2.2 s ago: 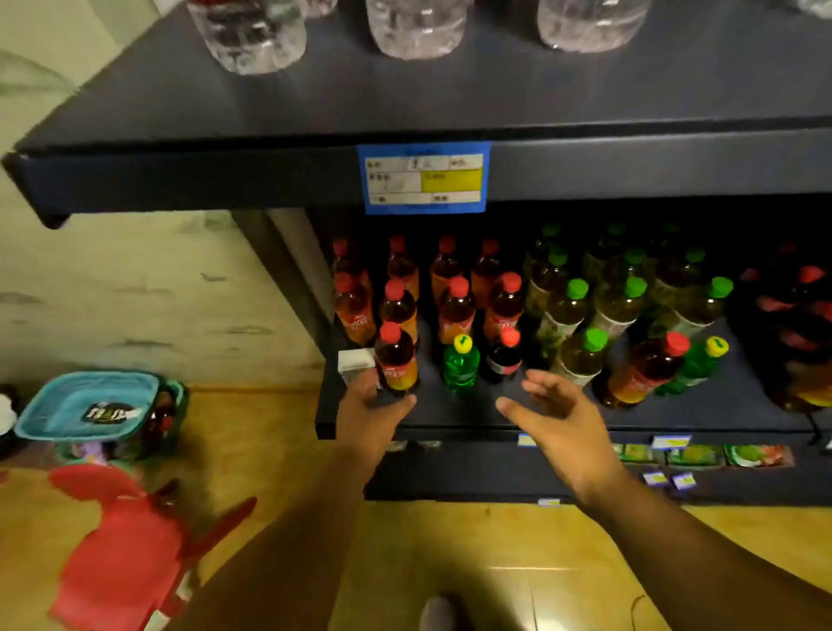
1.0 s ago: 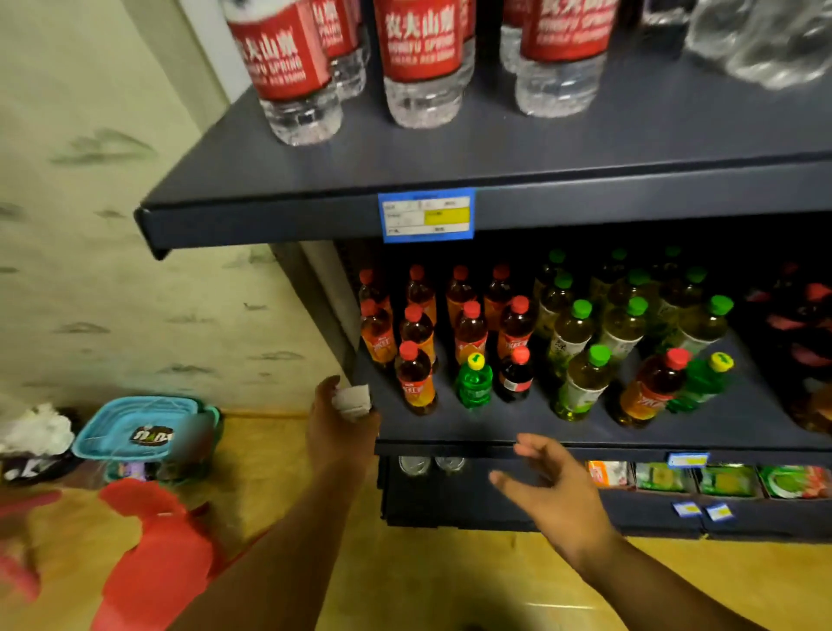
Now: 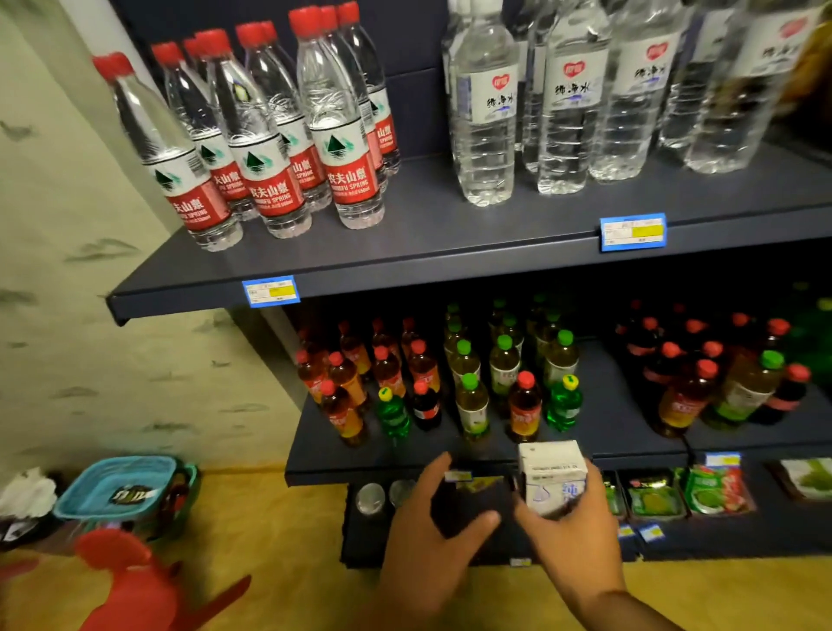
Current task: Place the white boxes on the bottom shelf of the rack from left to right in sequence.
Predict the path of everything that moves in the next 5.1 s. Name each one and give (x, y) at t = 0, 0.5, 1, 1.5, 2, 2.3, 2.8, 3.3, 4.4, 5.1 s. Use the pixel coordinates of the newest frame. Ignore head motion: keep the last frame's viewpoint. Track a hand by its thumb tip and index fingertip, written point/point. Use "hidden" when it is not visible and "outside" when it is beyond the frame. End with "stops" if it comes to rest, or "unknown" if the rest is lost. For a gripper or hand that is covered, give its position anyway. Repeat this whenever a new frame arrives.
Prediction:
small white milk carton: (551, 477) (621, 523) (655, 536) (824, 520) outside outside outside outside outside outside
left hand: (497, 510)/(448, 442) (435, 573)/(412, 500) (468, 571)/(448, 506) (653, 585)/(579, 508) (802, 599)/(688, 515) (743, 567)/(681, 498) (713, 535)/(683, 476) outside/(807, 431) outside outside
right hand: (382, 464)/(425, 422) (571, 550)/(618, 505) (601, 561)/(649, 517) (766, 551)/(805, 503) outside outside outside outside outside outside

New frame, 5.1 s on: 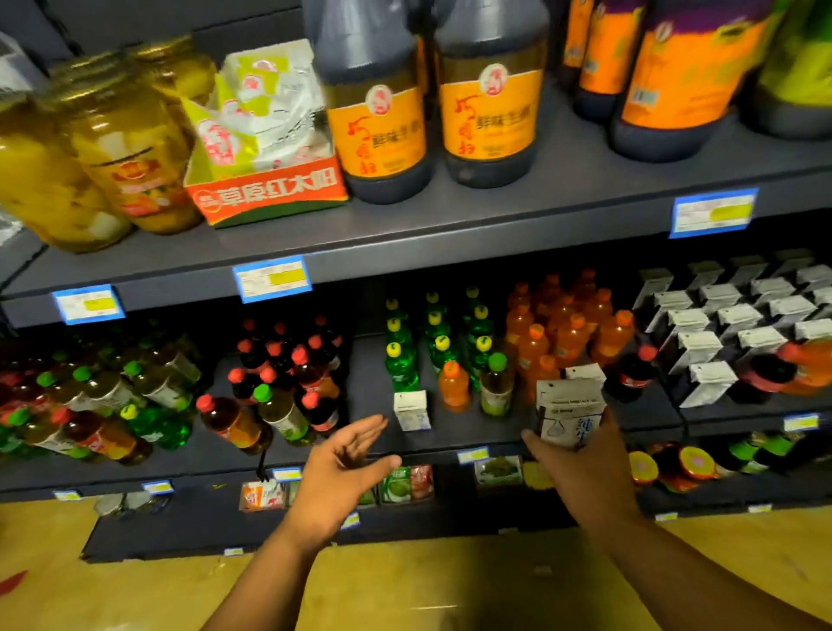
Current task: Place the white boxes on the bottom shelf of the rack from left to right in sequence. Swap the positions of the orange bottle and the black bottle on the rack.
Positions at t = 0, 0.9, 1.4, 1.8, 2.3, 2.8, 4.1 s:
small white milk carton: (569, 411) (709, 390) (725, 408) (787, 427) outside outside outside
left hand: (396, 471)/(385, 423) (571, 455)/(542, 403) (579, 464)/(559, 411) (635, 461)/(604, 406) (740, 445)/(700, 398) outside outside
right hand: (525, 438)/(568, 392) (667, 423)/(697, 382) (677, 437)/(721, 387) (730, 451)/(779, 404) outside outside outside

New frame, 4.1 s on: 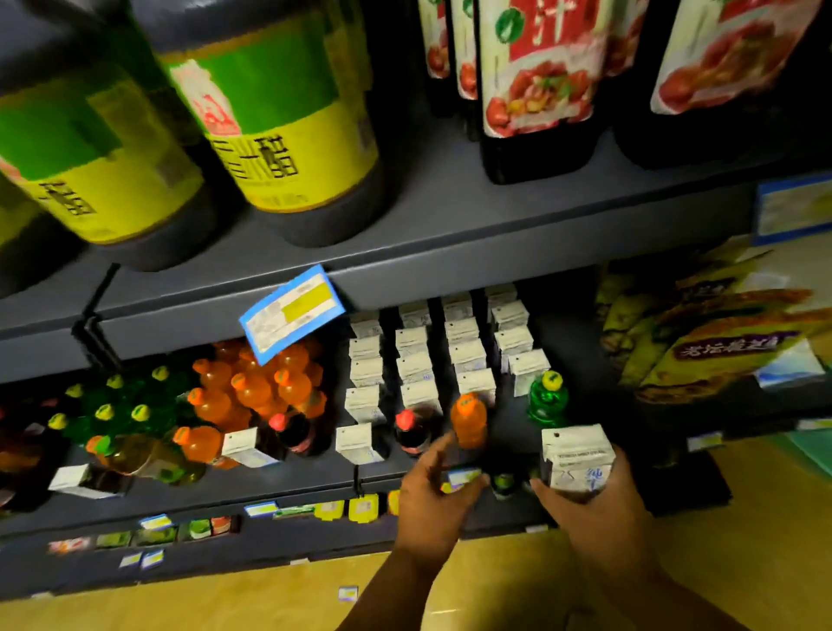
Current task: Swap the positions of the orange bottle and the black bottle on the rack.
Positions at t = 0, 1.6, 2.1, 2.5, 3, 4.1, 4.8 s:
small white milk carton: (577, 459) hidden (529, 470) (518, 445) (479, 420) (489, 426) (489, 426)
orange soda bottle: (468, 420) (403, 439) (376, 462) (379, 485) (367, 496) (323, 491) (254, 481)
left hand: (485, 485)/(463, 442) (422, 480)/(403, 425) (395, 502)/(375, 447) (393, 520)/(378, 470) (384, 530)/(362, 474) (336, 526)/(316, 471) (271, 509)/(246, 461)

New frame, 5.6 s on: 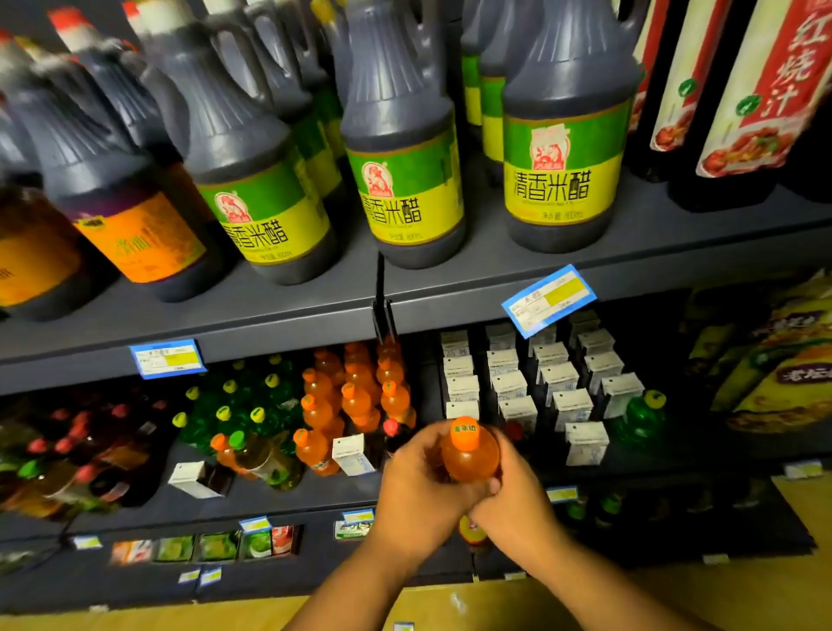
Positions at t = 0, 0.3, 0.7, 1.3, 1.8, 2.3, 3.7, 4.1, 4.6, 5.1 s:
orange soda bottle: (469, 451) (425, 471) (435, 470) (478, 474) (482, 491) (486, 507) (399, 452) (399, 433) stops
black cola bottle with red cap: (395, 436) (395, 436) (395, 436) (395, 436) (396, 437) (397, 438) (296, 500) (293, 530) (287, 536) (260, 552)
left hand: (491, 493)/(471, 434) (424, 513)/(414, 445) (357, 518)/(344, 455) (394, 471)/(367, 427) (417, 449)/(391, 415) (417, 447)/(396, 425) (320, 522)/(299, 474) (314, 557)/(297, 504) (310, 563)/(287, 510) (288, 579)/(269, 524)
right hand: (464, 506)/(462, 437) (401, 510)/(417, 460) (393, 493)/(425, 460) (429, 497)/(466, 461) unknown

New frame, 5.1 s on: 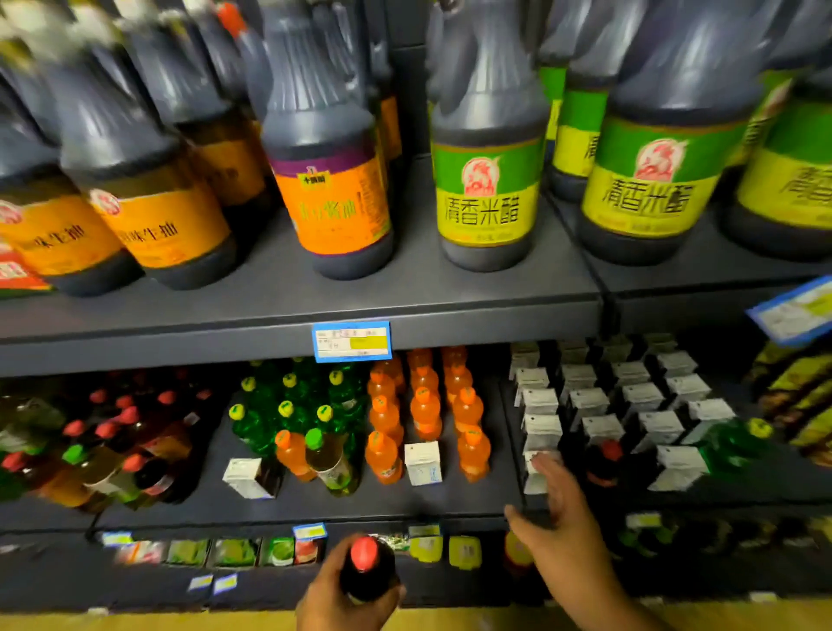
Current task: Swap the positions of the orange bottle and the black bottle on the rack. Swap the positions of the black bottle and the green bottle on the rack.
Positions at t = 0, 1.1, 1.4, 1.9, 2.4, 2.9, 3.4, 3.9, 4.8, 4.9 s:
black cola bottle with red cap: (368, 567) (525, 523) (498, 497) (478, 487) (394, 479) (201, 493) (129, 507) (92, 508) (101, 520) (79, 516)
left hand: (413, 601)/(376, 535) (479, 566)/(428, 469) (341, 567)/(321, 493) (294, 540)/(284, 474) (208, 547)/(199, 486) (13, 564)/(26, 505) outside outside (121, 482)/(109, 449) (123, 479)/(108, 450)
right hand: (507, 516)/(522, 464) (486, 559)/(515, 499) (450, 524)/(481, 485) (434, 501)/(461, 470) (354, 495)/(378, 466) (161, 510)/(202, 486) (103, 522)/(128, 493) (59, 524)/(89, 489) (57, 546)/(116, 508) (22, 544)/(114, 497)

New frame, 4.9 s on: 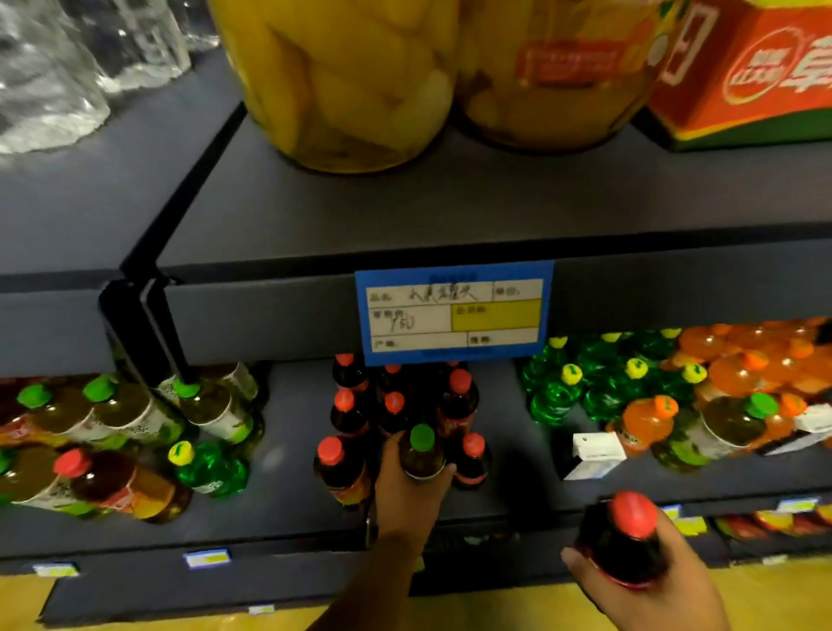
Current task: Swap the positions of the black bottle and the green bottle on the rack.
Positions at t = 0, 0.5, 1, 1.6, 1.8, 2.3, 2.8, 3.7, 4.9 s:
black cola bottle with red cap: (624, 539) (598, 531) (480, 580) (436, 513) (416, 486) (403, 461) (400, 477) (382, 544) hidden
green tea bottle with green cap: (421, 454) (405, 495) (272, 580) (221, 586) (235, 577) (248, 587) (236, 592) (194, 553) (356, 549)
left hand: (454, 469)/(419, 431) (445, 517)/(413, 472) (318, 627)/(281, 562) (263, 630)/(243, 565) (276, 616)/(253, 563) (286, 617)/(262, 566) (276, 622)/(252, 574) (263, 587)/(225, 541) outside/(78, 558)
right hand: (555, 587)/(586, 501) (527, 564)/(569, 502) (399, 609)/(446, 549) (397, 542)/(414, 523) (387, 513)/(405, 489) (377, 478)/(399, 444) (376, 514)/(407, 455) (403, 590)/(451, 487) (277, 589)/(332, 526)

